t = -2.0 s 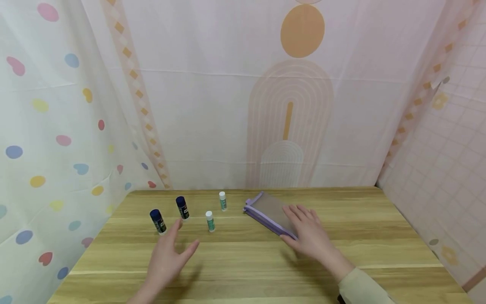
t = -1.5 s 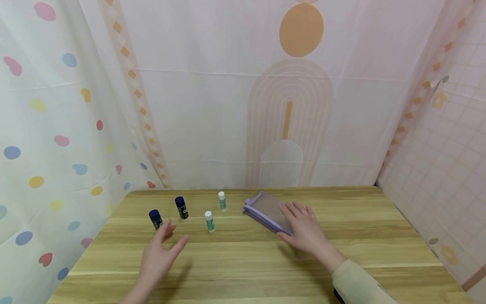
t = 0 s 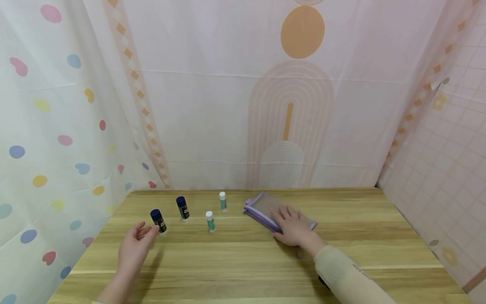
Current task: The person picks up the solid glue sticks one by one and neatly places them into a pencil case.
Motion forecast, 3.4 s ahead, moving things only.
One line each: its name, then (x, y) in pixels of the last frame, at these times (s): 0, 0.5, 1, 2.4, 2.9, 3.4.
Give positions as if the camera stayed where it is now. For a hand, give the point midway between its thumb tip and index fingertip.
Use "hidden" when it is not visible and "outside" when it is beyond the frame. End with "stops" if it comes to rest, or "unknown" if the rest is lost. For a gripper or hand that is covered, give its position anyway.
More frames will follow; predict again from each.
left hand: (141, 223) (139, 219) (145, 216) (149, 218) (147, 219) (152, 218)

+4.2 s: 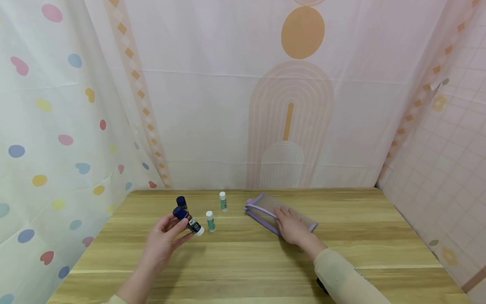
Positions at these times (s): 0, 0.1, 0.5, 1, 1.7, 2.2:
dark blue glue stick: hidden (192, 220) (209, 220) (229, 221) (244, 215) (253, 219)

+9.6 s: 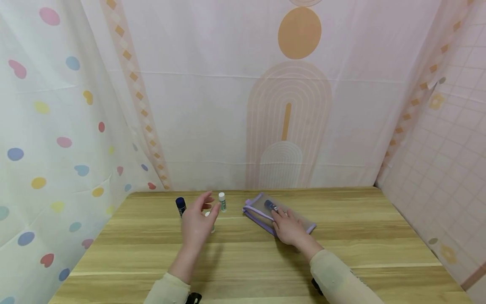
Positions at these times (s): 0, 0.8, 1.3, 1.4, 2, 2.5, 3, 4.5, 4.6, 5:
left hand: (206, 198) (191, 195) (177, 196) (175, 196) (167, 199) (165, 201) (167, 203) (172, 207) stops

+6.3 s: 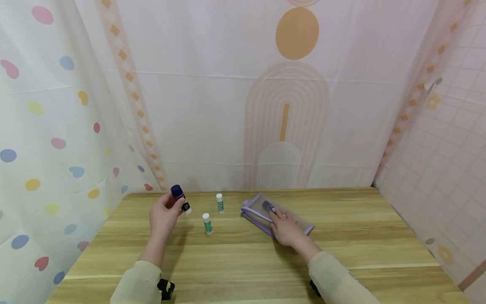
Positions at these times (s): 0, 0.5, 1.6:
dark blue glue stick: (181, 199) (185, 194) (210, 197)
left hand: (171, 195) (176, 191) (199, 194)

